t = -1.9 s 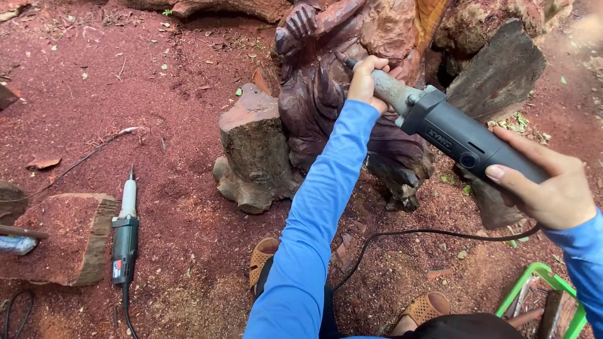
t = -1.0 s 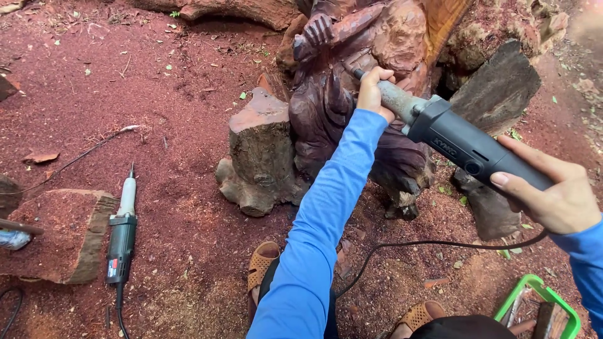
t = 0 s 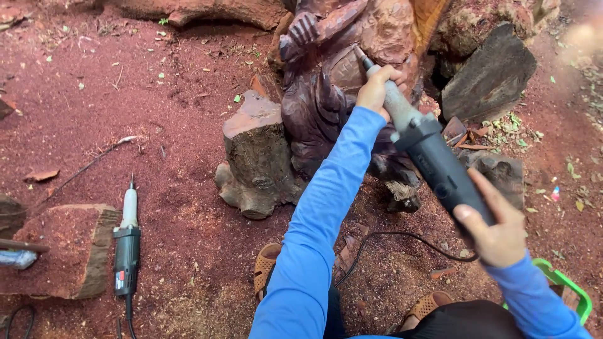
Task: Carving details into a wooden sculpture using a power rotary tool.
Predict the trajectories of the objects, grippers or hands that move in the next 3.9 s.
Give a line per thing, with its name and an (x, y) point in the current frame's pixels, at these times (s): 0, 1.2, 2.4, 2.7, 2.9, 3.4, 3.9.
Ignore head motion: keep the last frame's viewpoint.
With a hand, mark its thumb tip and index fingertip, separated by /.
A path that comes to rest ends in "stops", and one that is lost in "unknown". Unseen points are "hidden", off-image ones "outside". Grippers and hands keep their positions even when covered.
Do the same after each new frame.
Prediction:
large black and grey rotary grinder: (429, 153) (483, 238) (499, 162) (484, 145) (474, 134) (495, 125) (457, 139)
left hand: (393, 73)/(396, 71) (518, 168)/(512, 164) (246, 275)/(240, 275) (239, 290)/(233, 291) (240, 302)/(234, 304) (220, 281)/(215, 283) outside
right hand: (459, 213)/(474, 170) (477, 290)/(459, 269) (513, 154)/(494, 141) unknown

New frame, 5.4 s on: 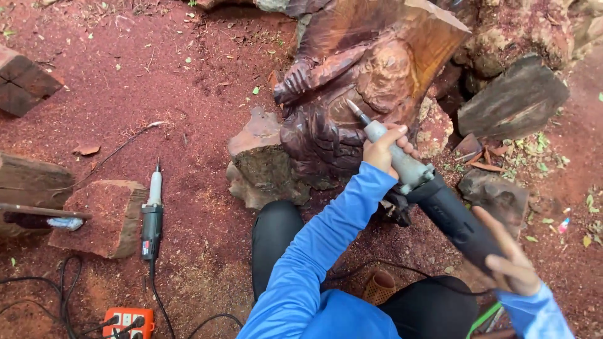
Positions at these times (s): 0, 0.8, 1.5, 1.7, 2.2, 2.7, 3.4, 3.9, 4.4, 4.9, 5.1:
large black and grey rotary grinder: (432, 196) (424, 136) (402, 172) (404, 178) (408, 178) (400, 187) (398, 188) (399, 193) (396, 197) (395, 198) (399, 191)
left hand: (402, 129)/(397, 128) (352, 102)/(353, 102) (358, 121)/(362, 116) (358, 124)/(361, 119) (364, 127)/(370, 120) (360, 133)/(358, 133) (360, 133)/(360, 139) (364, 135)/(365, 140) (361, 139)/(362, 139) (360, 137)/(373, 125) (361, 133)/(368, 126)
right hand: (491, 265)/(473, 211) (493, 172)/(485, 124) (448, 232)/(455, 192) (444, 237)/(451, 200) (450, 238)/(456, 204) (434, 251)/(447, 216) (424, 247)/(436, 221) (422, 249)/(435, 223) (422, 263)/(437, 230) (428, 273)/(442, 233) (433, 267)/(446, 226)

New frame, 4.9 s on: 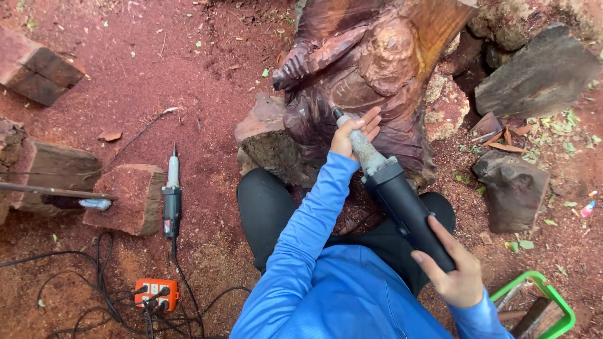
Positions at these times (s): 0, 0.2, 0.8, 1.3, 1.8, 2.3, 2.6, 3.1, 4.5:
large black and grey rotary grinder: (390, 186) (394, 179) (365, 194) (358, 199) (364, 199) (356, 197) (352, 205) (346, 206) (342, 211)
left hand: (358, 124)/(372, 111) (359, 120)/(367, 112) (345, 131)/(360, 119) (344, 134)/(359, 120) (349, 136)/(362, 121) (343, 133)/(359, 120) (342, 139)/(359, 122) (340, 142)/(357, 127) (339, 146)/(351, 132)
right hand: (417, 260)/(433, 222) (421, 254)/(437, 215) (378, 270)/(400, 231) (367, 276)/(387, 239) (374, 280)/(395, 241) (366, 276)/(386, 238) (358, 281)/(380, 246) (344, 281)/(369, 249) (339, 278)/(364, 251)

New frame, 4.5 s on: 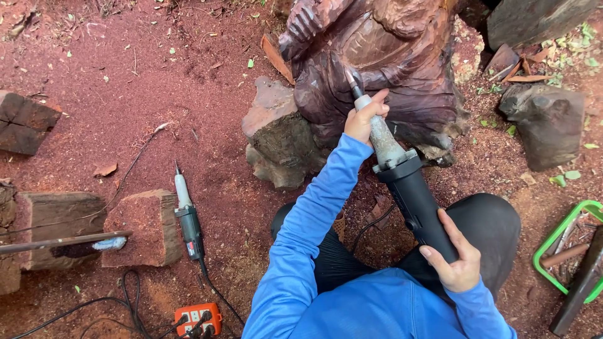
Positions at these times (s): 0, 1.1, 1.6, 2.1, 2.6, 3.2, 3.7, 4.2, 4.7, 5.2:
large black and grey rotary grinder: (403, 179) (392, 182) (386, 182) (381, 183) (398, 184) (401, 172) (394, 185) (395, 191) (392, 182) (387, 184)
left hand: (380, 108)/(385, 92) (379, 116)/(382, 99) (387, 121)/(385, 121) (381, 119)/(380, 118) (384, 111)/(392, 107) (372, 93)/(379, 87) (383, 108)/(387, 96) (387, 121)/(383, 102) (383, 112)/(376, 99) (384, 117)/(383, 102)
right hand: (423, 252)/(442, 215) (407, 252)/(424, 217) (395, 240)/(412, 204) (388, 239)/(405, 205) (416, 260)/(435, 214) (436, 282)/(455, 219) (409, 279)/(436, 230) (410, 266)/(426, 223) (409, 254)/(425, 211) (402, 251)/(417, 211)

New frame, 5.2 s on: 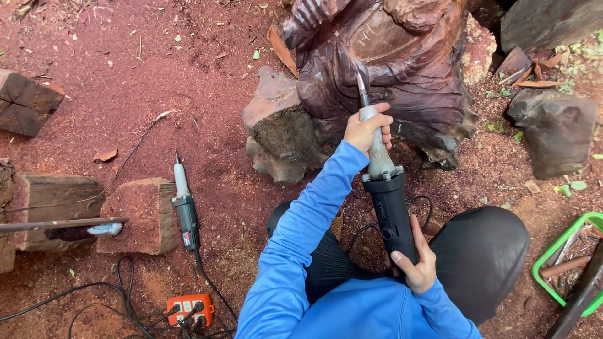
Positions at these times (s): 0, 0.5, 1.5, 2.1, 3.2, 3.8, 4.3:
large black and grey rotary grinder: (385, 187) (428, 168) (466, 77) (469, 67) (467, 79) (485, 80) (478, 89)
left hand: (387, 118)/(387, 103) (410, 87)/(415, 89) (385, 30)/(382, 30) (381, 31)/(384, 33) (390, 27)/(391, 28) (394, 41)/(396, 42) (408, 26)/(402, 28)
right hand: (396, 256)/(414, 216) (451, 244)/(470, 198) (553, 135)/(546, 76) (570, 114)/(558, 50) (550, 149)/(552, 79) (581, 131)/(573, 70) (562, 165)/(569, 99)

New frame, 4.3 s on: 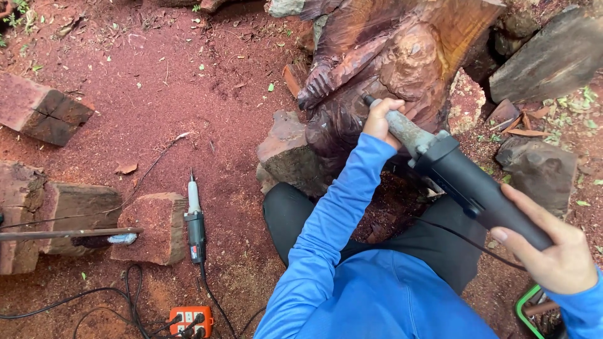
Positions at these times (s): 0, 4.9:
large black and grey rotary grinder: (447, 167) (488, 115)
left hand: (397, 104)/(393, 102) (400, 81)/(403, 85)

